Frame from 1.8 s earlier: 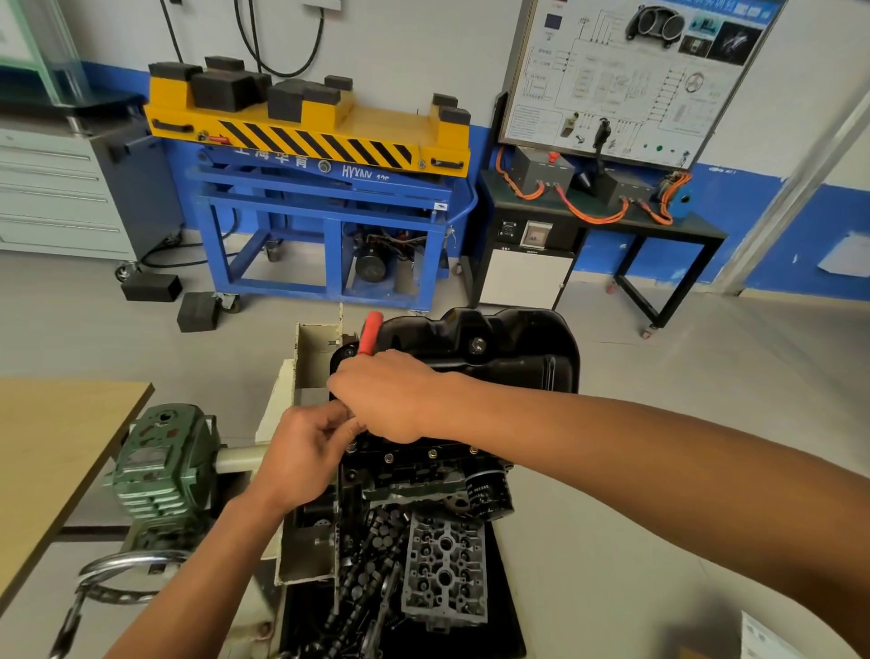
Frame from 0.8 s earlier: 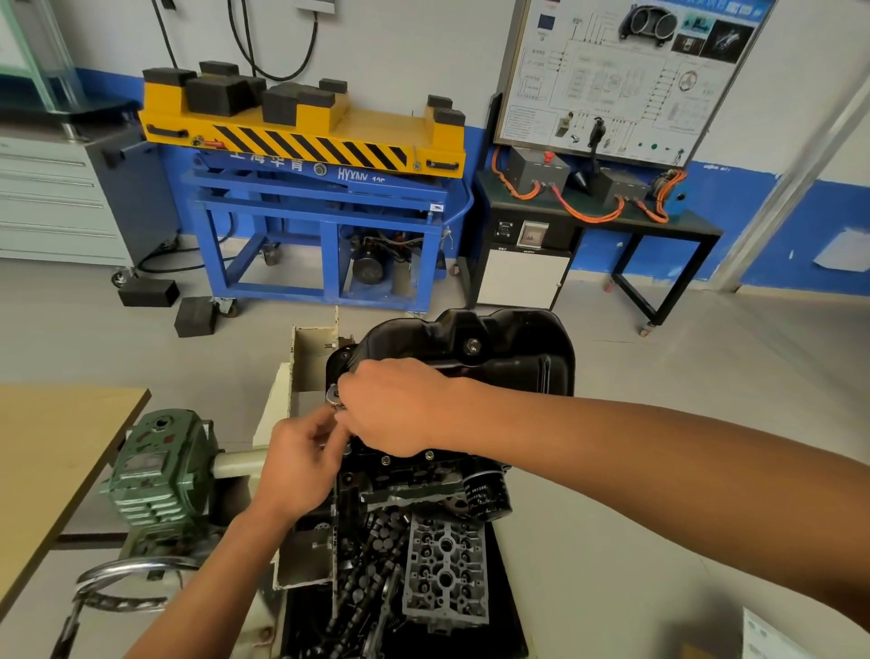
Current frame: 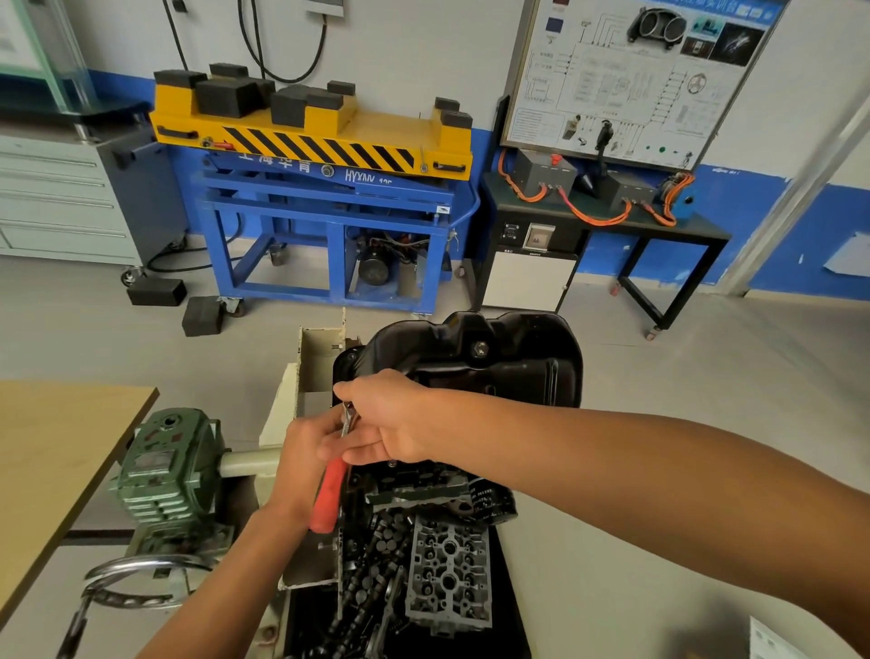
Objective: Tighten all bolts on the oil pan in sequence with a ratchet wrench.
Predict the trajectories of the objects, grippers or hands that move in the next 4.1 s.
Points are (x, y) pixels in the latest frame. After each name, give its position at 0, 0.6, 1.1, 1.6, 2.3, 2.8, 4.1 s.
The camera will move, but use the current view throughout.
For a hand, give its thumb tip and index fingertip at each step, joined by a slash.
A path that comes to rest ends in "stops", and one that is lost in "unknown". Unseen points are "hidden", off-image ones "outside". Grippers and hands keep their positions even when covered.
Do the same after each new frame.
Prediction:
red-handled ratchet wrench: (334, 469) (361, 415) (338, 360) (365, 359) (337, 460) (385, 462) (305, 377)
left hand: (350, 426)/(360, 438) (360, 429)/(361, 448) (369, 430)/(371, 453) (360, 430)/(357, 443) (351, 428)/(358, 416) (362, 421)/(369, 414) (358, 430)/(366, 429)
right hand: (337, 392)/(331, 404) (338, 410)/(381, 414) (353, 428)/(334, 412) (349, 424)/(339, 398) (333, 383)/(336, 403) (337, 395)/(359, 422) (346, 417)/(334, 425)

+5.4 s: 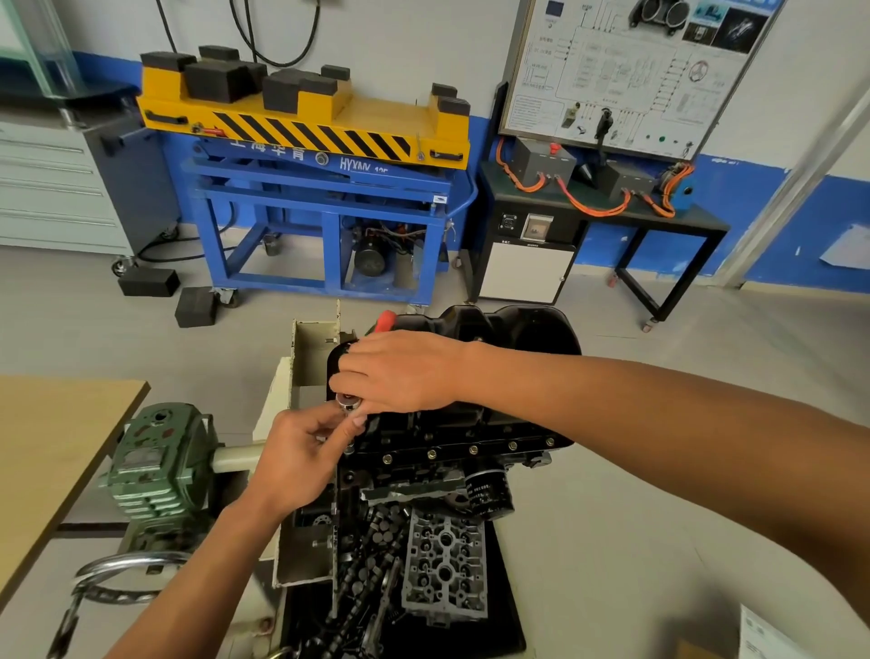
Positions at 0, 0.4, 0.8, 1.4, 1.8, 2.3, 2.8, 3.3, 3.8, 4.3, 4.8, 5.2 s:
red-handled ratchet wrench: (367, 357) (386, 372) (396, 384) (408, 373) (444, 382) (435, 380) (434, 385) (447, 390) (501, 388) (491, 382) (478, 378) (494, 392)
left hand: (361, 416)/(362, 428) (360, 418)/(365, 428) (358, 420)/(369, 430) (381, 406)/(377, 428) (420, 424)/(411, 430) (422, 427)/(405, 438) (405, 425)/(394, 431) (411, 423)/(406, 430) (461, 415)/(454, 428) (456, 417)/(447, 423) (460, 419)/(451, 430) (458, 420)/(449, 432)
right hand: (346, 408)/(347, 385) (351, 410)/(339, 385) (338, 412)/(343, 383) (360, 402)/(361, 381) (397, 410)/(396, 388) (404, 419)/(393, 394) (389, 417)/(381, 390) (392, 416)/(394, 394) (449, 406)/(440, 379) (443, 412)/(437, 391) stops

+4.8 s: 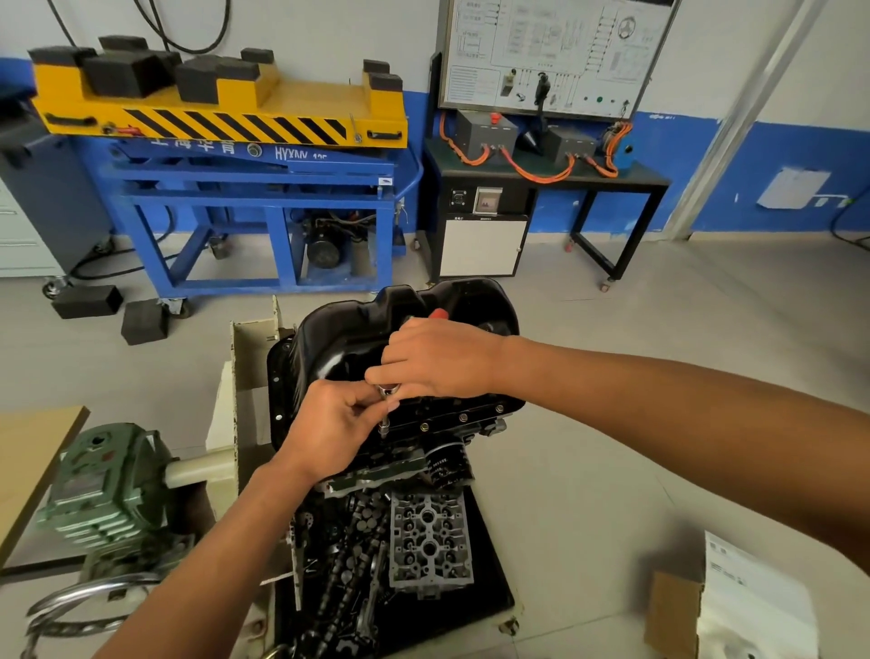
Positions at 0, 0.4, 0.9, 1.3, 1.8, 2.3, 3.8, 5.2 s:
red-handled ratchet wrench: (412, 356) (429, 367) (458, 351) (485, 357) (451, 377) (470, 354) (497, 369) (560, 334)
left hand: (398, 399)/(392, 411) (396, 400)/(390, 412) (418, 386)/(417, 387) (449, 385)/(448, 391) (442, 390)/(451, 396) (448, 392)/(445, 396) (492, 380)/(496, 391) (533, 364)/(533, 371)
right hand: (386, 394)/(374, 375) (384, 396)/(372, 369) (408, 380)/(397, 357) (439, 382)/(429, 360) (431, 384)/(449, 382) (440, 386)/(419, 365) (482, 372)/(492, 367) (529, 359)/(521, 345)

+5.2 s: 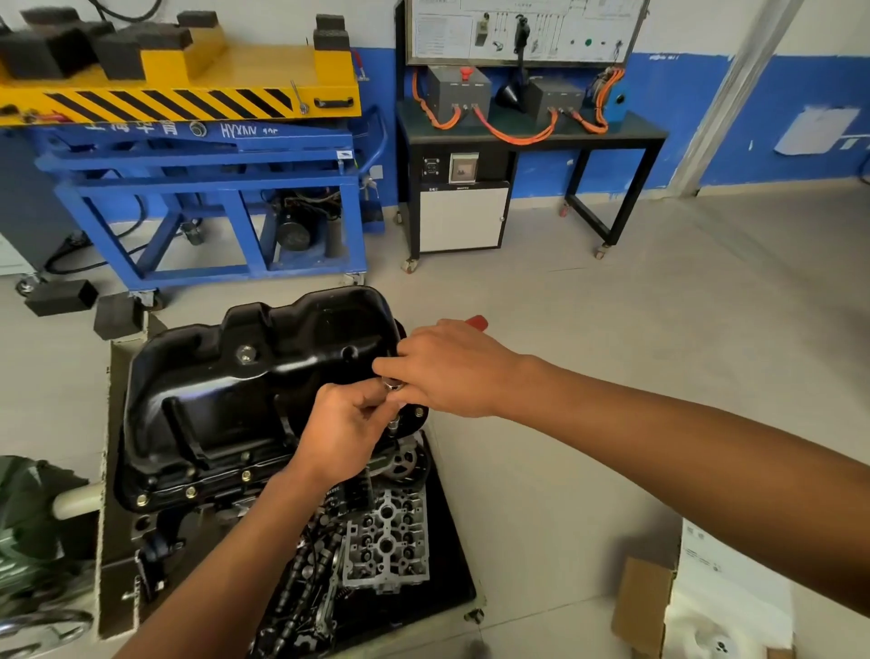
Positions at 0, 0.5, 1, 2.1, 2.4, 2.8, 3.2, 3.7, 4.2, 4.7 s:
red-handled ratchet wrench: (432, 356) (443, 380) (420, 351) (469, 339) (403, 322) (434, 322) (453, 275) (452, 303) (427, 314) (434, 320)
left hand: (400, 393)/(407, 398) (398, 400)/(400, 416) (402, 397)/(393, 423) (438, 372)/(445, 393) (433, 383)/(432, 409) (449, 372)/(442, 409) (435, 323)/(420, 325) (428, 340)/(419, 338) (418, 338)/(412, 346) (423, 355)/(418, 344)
right hand: (381, 394)/(383, 372) (392, 385)/(389, 384) (395, 396)/(386, 379) (429, 369)/(431, 356) (426, 370)/(416, 373) (431, 381)/(418, 368) (428, 319)/(413, 301) (416, 321)/(419, 312) (409, 321)/(433, 313) (445, 312)/(431, 323)

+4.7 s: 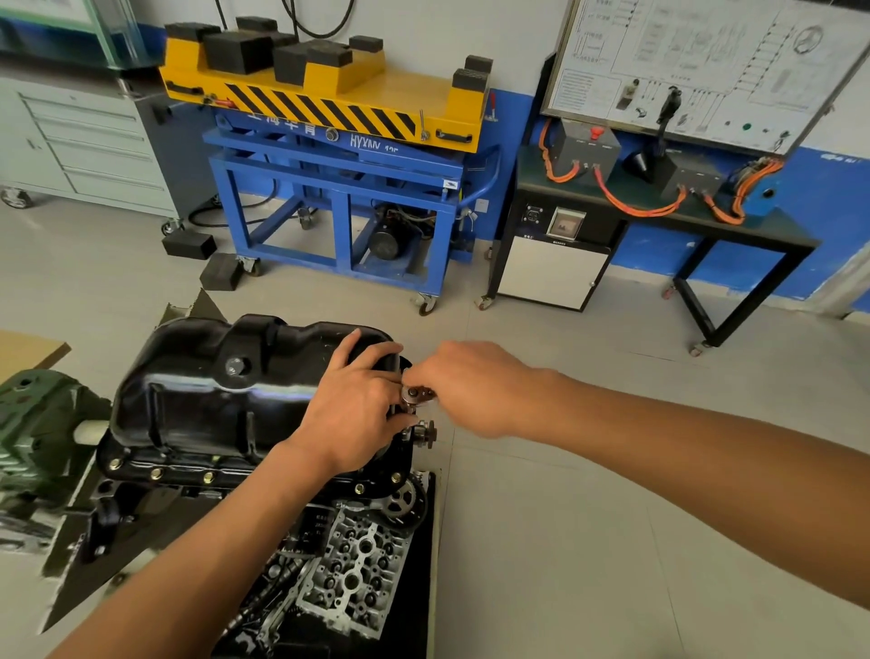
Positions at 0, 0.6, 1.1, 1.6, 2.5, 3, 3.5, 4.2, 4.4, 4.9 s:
red-handled ratchet wrench: (434, 390) (443, 363) (432, 333) (427, 340) (446, 322) (443, 296) (426, 316) (458, 345) (446, 367) (454, 299)
left hand: (411, 422)/(410, 409) (418, 418)/(407, 417) (421, 361)/(411, 352) (416, 349)/(393, 353) (422, 361)/(396, 351) (418, 323)/(402, 331) (408, 329)/(396, 326) (410, 337)/(399, 329) (401, 337)/(395, 334) (417, 344)/(404, 326)
right hand: (445, 387)/(426, 394) (403, 409)/(416, 382) (406, 350)/(420, 335) (408, 343)/(432, 344) (414, 358)/(415, 336) (412, 316)/(422, 305) (417, 318)/(437, 325) (423, 328)/(438, 328) (429, 339)/(430, 344) (449, 309)/(435, 321)

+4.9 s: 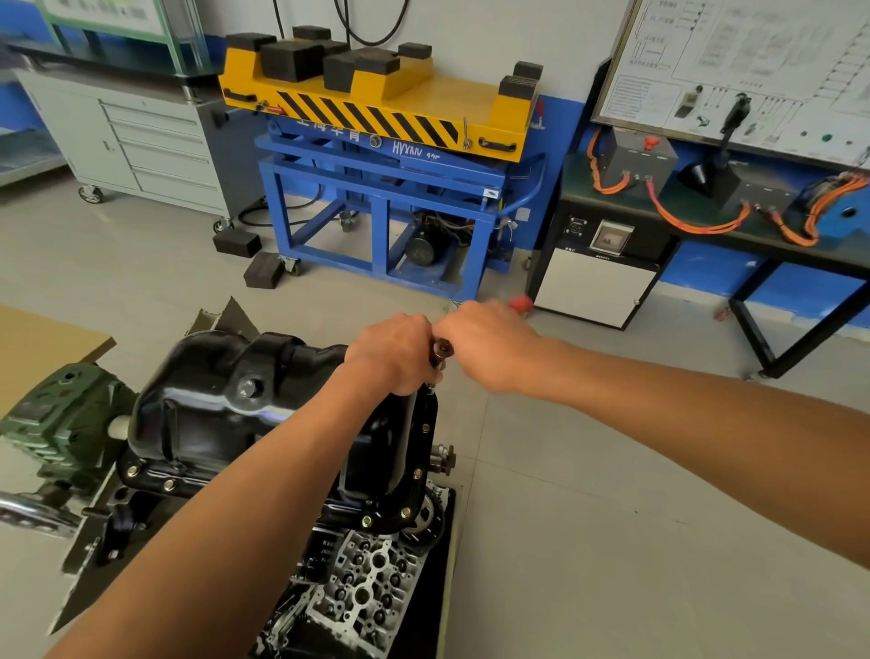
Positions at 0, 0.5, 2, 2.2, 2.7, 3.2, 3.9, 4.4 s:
red-handled ratchet wrench: (480, 327) (477, 334) (442, 322) (451, 334) (443, 316) (398, 307) (360, 328) (376, 291)
left hand: (437, 372)/(425, 352) (435, 371)/(420, 359) (389, 338)/(399, 336) (398, 336)/(410, 339) (365, 299)/(381, 295) (339, 313)/(360, 310) (338, 325)/(363, 327) (321, 325)/(336, 330)
right hand: (472, 339)/(457, 352) (429, 356)/(442, 347) (387, 337)/(401, 331) (392, 337)/(405, 336) (386, 316)/(412, 328) (339, 318)/(369, 325) (347, 329)/(358, 334) (326, 316)/(355, 322)

